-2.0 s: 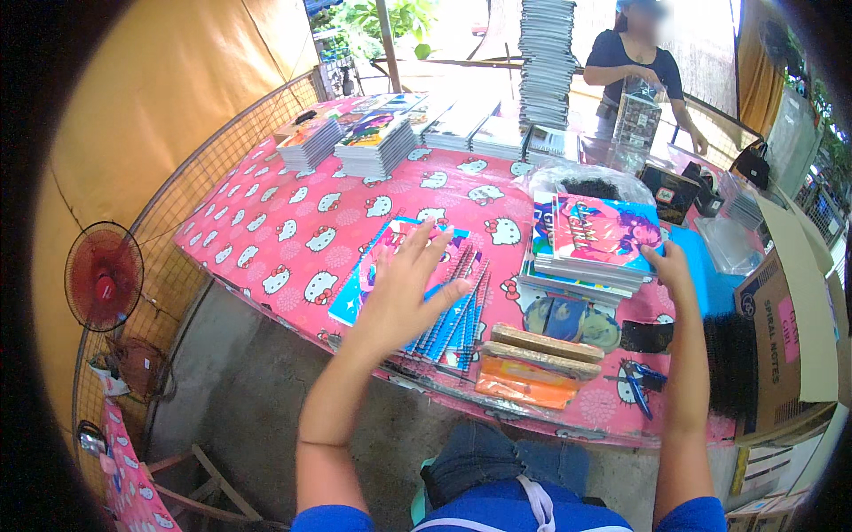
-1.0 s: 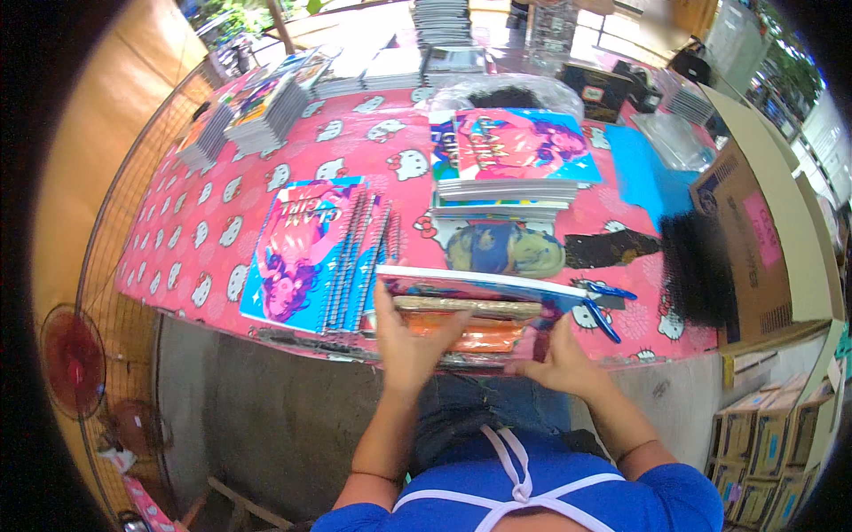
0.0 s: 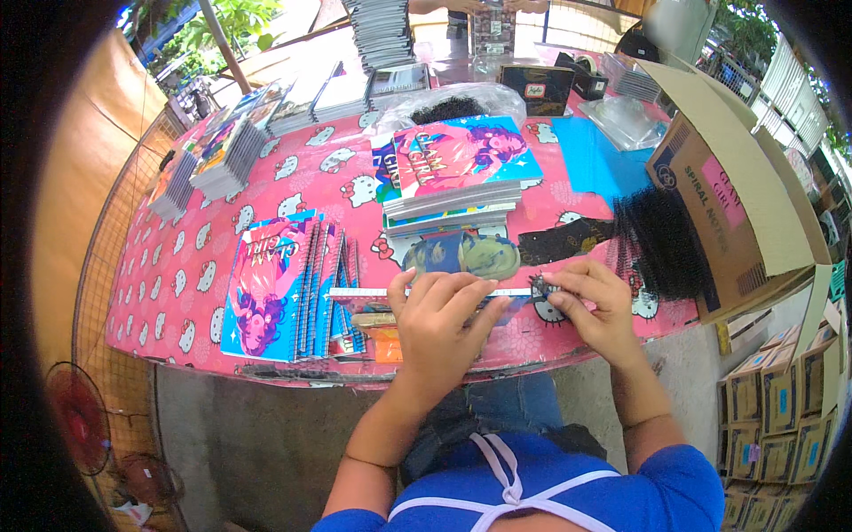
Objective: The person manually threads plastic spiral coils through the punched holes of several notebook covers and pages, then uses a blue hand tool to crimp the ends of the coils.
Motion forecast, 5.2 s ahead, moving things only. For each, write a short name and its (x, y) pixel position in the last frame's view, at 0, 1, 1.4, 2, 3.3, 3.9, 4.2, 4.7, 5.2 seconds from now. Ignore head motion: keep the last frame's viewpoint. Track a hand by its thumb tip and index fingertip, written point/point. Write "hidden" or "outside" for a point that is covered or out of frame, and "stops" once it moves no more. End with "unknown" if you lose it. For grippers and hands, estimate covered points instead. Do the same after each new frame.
pink and blue Glam Girl notebook: (429, 303) (435, 304) (445, 300) (457, 292) (456, 291) (460, 294) (361, 282) (391, 291) (394, 289)
worn blue slipper: (461, 257) (461, 257) (455, 250) (506, 254) (420, 226) (427, 256) (469, 260) stops
blue-handled pliers: (557, 302) (557, 302) (557, 302) (557, 302) hidden hidden hidden (528, 353) (494, 368)
black spiral coil: (572, 286) (569, 295) (553, 298) (553, 289) (471, 276) (447, 290) (412, 271) (453, 285) (454, 284)
left hand: (502, 302)/(489, 288) (502, 307)/(492, 288) (506, 311)/(488, 286) (485, 312)/(464, 288) (383, 299)/(338, 272) (381, 293)/(359, 282) (397, 408)/(378, 409) (455, 349)/(440, 350) (405, 337)/(391, 347)
right hand: (554, 301)/(549, 275) (525, 295)/(530, 275) (499, 279)/(494, 255) (533, 256)/(520, 222) (459, 260)/(433, 217) (488, 288)/(477, 262) (521, 300)/(515, 263) (526, 365)/(524, 321) (507, 365)/(488, 351)

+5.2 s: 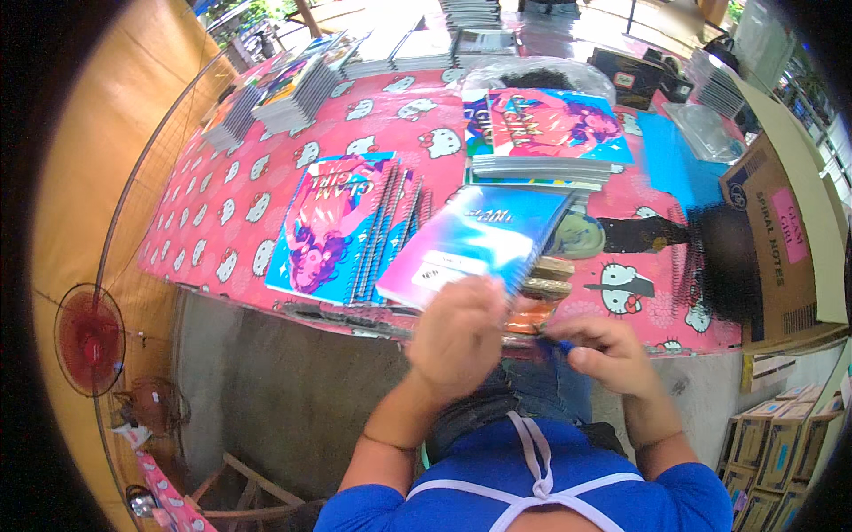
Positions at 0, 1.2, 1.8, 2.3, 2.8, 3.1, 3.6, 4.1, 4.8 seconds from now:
pink and blue Glam Girl notebook: (473, 246) (327, 224) stops
pink and blue Glam Girl notebook: (556, 128) (558, 212) (514, 271) (514, 270) (513, 270) (513, 274) (507, 283) (521, 274) (523, 267)
worn blue slipper: (566, 237) (566, 237) (566, 237) (566, 237) (566, 237) (566, 237) (566, 237) (694, 259) (677, 226)
blue-handled pliers: (559, 348) (621, 307) stops
black spiral coil: (539, 253) (373, 230) stops
black spiral coil: hidden hidden hidden (680, 235) (649, 282) (645, 288) (646, 297) (636, 289) (608, 269)
left hand: (485, 298)/(472, 306) (462, 240)/(422, 195) (487, 292)/(422, 241) (529, 291)/(469, 238) (580, 291)/(583, 263) (578, 289)/(582, 268) (566, 298)/(565, 275) (579, 295)/(573, 273) (529, 275)/(510, 241)
right hand: (577, 347)/(558, 330) (624, 236)/(637, 196) (561, 336)/(583, 284) (681, 229)/(680, 215) (628, 285)/(628, 265) (622, 289)/(617, 270) (607, 252)/(605, 227) (629, 239)/(624, 223) (617, 236)/(623, 207)

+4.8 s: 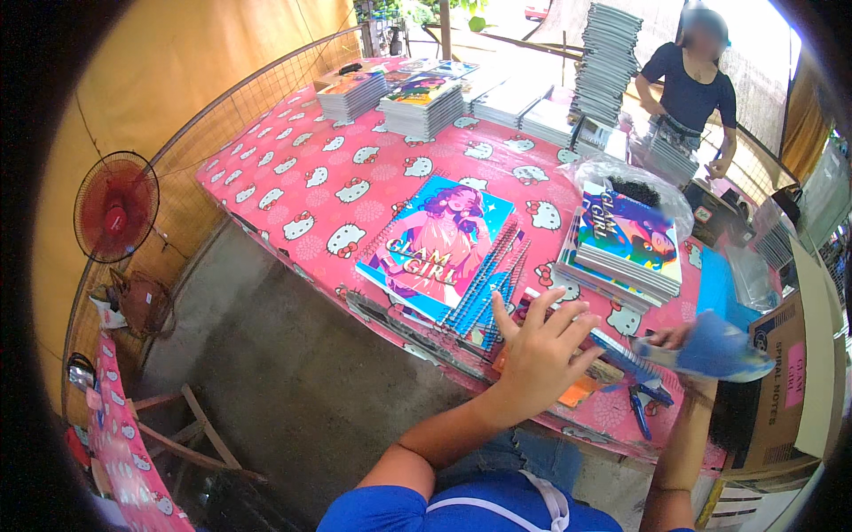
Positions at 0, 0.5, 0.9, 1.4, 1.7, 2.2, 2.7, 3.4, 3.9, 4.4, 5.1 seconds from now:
pink and blue Glam Girl notebook: (592, 346) (591, 344) (594, 349) (589, 352) (591, 355) (562, 304) (555, 324) (452, 244) (443, 249) (425, 249) (455, 259)
worn blue slipper: (708, 350) (673, 325) (623, 302) (618, 292) (611, 320) (641, 335) (641, 335) (641, 335) (681, 327) (690, 312) (690, 312)
blue-handled pliers: (643, 403) (643, 403) (643, 403) (643, 403) (643, 403) (645, 396) (609, 426) (650, 384) (658, 394) stops
wooden holder with orange block: (566, 375) (566, 375) (566, 375) (566, 375) (566, 375) (566, 375) (566, 375) (566, 375) (566, 375) (592, 357) (613, 290)
black spiral coil: (639, 371) (626, 358) (619, 354) (602, 344) (605, 345) (623, 334) (608, 349) (487, 232) hidden hidden hidden
left hand: (594, 354)/(593, 322) (569, 333)/(550, 281) (547, 319)/(534, 286) (528, 307)/(533, 292) (537, 313)/(537, 301) (570, 404)/(581, 395) (573, 396)/(582, 388) (389, 77)/(388, 71) (468, 229)/(457, 180) (395, 194)/(410, 220) (417, 227)/(435, 246)
right hand: (656, 346)/(668, 324) (620, 328)/(630, 309) (616, 330)/(620, 301) (601, 312)/(606, 284) (623, 350)/(626, 326) (637, 412)/(657, 390) (599, 439)/(606, 413) (624, 375)/(641, 348) (699, 348)/(702, 328) (599, 380)/(617, 345) (515, 253)/(490, 270)

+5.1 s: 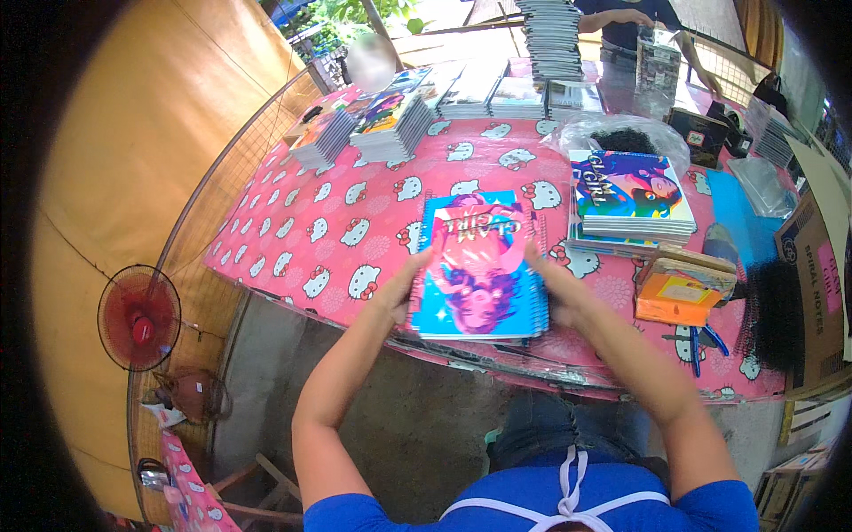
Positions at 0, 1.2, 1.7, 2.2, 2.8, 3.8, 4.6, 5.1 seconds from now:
pink and blue Glam Girl notebook: (473, 266) (594, 359) (639, 404) (653, 389) (677, 401) (664, 360) (393, 258) (386, 261)
stack of spiral-bound notebooks: (479, 275) (587, 323) (682, 373) (690, 367) (710, 384) (682, 337) (406, 263) (402, 268)
left hand: (427, 250)/(450, 260) (543, 415)/(499, 300) (616, 372)/(678, 245) (622, 365)/(701, 265) (656, 384)/(723, 263) (651, 329)/(670, 234) (387, 215)/(395, 230) (325, 242)/(359, 246)
right hand: (526, 247)/(509, 266) (648, 354)/(627, 313) (700, 441)/(709, 410) (688, 445)/(698, 420) (703, 440)/(712, 421) (707, 380)/(703, 364) (420, 234)/(466, 240) (479, 207)/(476, 217)

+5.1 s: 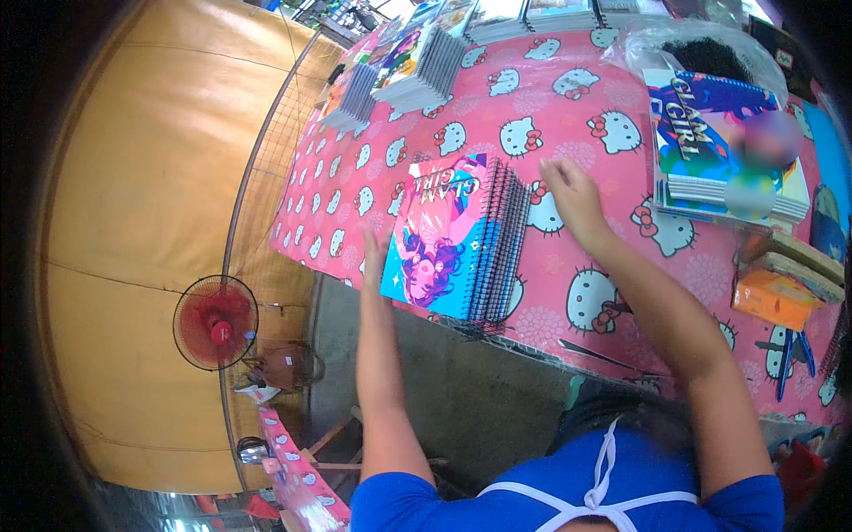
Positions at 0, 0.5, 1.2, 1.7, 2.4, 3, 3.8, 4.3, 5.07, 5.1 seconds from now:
pink and blue Glam Girl notebook: (434, 237) (438, 234) (441, 227) (445, 216) stops
purple and green Glam Girl notebook: (722, 136) (722, 136) (722, 136) (722, 136) (722, 136) (722, 136) (702, 364) (659, 288) stops
stack of spiral-bound notebooks: (453, 245) (457, 242) (459, 235) (464, 226) stops
wooden holder with orange block: (785, 282) (785, 282) (785, 282) (785, 282) (782, 295) (691, 343) (709, 423) stops
black spiral coil: hidden hidden hidden hidden hidden hidden hidden hidden (838, 316) (817, 324)
left hand: (365, 224)/(406, 216) (373, 296)/(388, 265) (400, 313)/(449, 282) (366, 293)/(383, 265) (352, 337)/(345, 315) (672, 361)/(673, 305) (646, 340)/(630, 280) (632, 314)/(568, 248) (748, 351)/(761, 307) (749, 353)/(761, 314)
right hand: (535, 158)/(537, 166) (523, 154)/(514, 167) (514, 151)/(511, 176) (534, 137)/(524, 148) (759, 259)/(784, 201) (751, 248)/(770, 205) (777, 354)/(809, 338) (710, 359)/(754, 298) (840, 310)/(841, 287) (829, 326)/(832, 302)

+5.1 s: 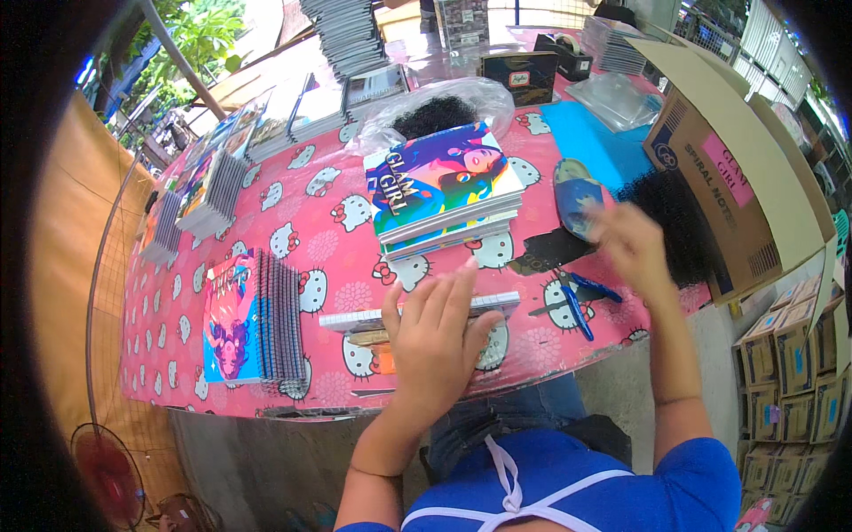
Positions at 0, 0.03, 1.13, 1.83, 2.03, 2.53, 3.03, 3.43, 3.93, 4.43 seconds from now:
purple and green Glam Girl notebook: (419, 317) (418, 318) (430, 323) (441, 309) (441, 309) (441, 309) (441, 305) (442, 311) (457, 303) (473, 303)
worn blue slipper: (579, 199) (579, 199) (586, 200) (571, 215) (567, 211) (563, 210) (512, 249) (593, 271) (508, 264) (427, 262)
black spiral coil: (615, 239) (591, 260) (570, 313) (570, 313) (570, 313) (570, 313) (570, 313) (566, 315) (563, 300) (491, 302)
left hand: (492, 315)/(475, 278) (492, 316)/(477, 282) (489, 335)/(486, 320) (691, 444)/(686, 428) (698, 441)/(695, 425) (680, 445)/(687, 422) (478, 342)/(454, 306) (477, 337)/(453, 317) (429, 329)/(399, 310) (393, 324)/(350, 302)
right hand: (603, 233)/(591, 216) (592, 250)/(580, 232) (593, 183)/(593, 164) (582, 245)/(586, 202) (584, 236)/(592, 198) (582, 232)/(590, 200) (544, 267)/(531, 229) (541, 273)/(522, 256) (497, 281)/(481, 248) (451, 289)/(428, 249)

